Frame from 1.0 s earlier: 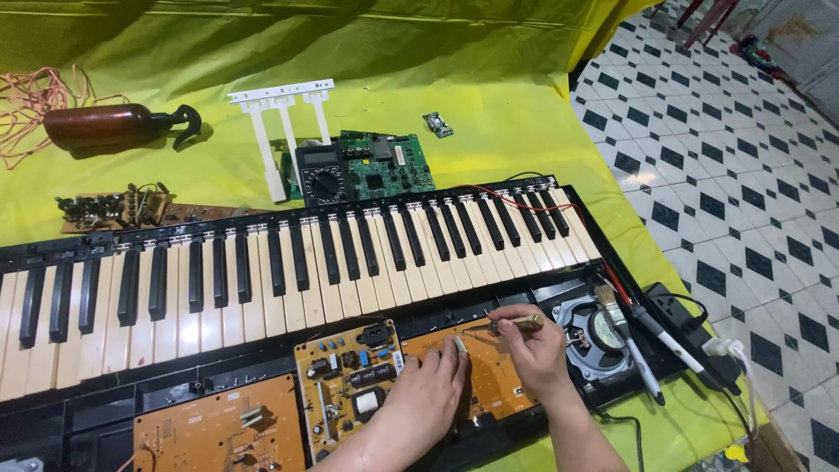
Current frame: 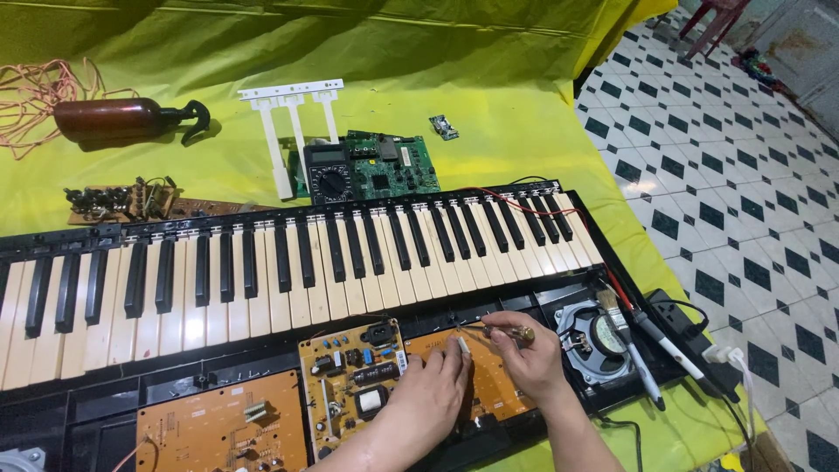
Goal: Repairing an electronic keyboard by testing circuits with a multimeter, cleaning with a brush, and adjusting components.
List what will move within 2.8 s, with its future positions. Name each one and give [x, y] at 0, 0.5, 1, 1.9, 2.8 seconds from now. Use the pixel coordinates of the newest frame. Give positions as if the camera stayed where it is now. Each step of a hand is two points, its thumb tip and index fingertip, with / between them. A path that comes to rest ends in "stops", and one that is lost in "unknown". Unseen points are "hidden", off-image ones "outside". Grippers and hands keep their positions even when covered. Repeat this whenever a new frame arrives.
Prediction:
small screwdriver with brass-colored handle: [514, 333] [512, 335] [511, 331] [540, 328] [527, 327]
left hand: [459, 393]/[471, 352] [467, 359]/[455, 339] [454, 332]/[457, 333] [461, 326]/[459, 334] [462, 325]/[458, 333]
right hand: [495, 332]/[490, 319] [493, 334]/[488, 323] [493, 333]/[486, 323] [520, 327]/[513, 318] [510, 327]/[505, 318]

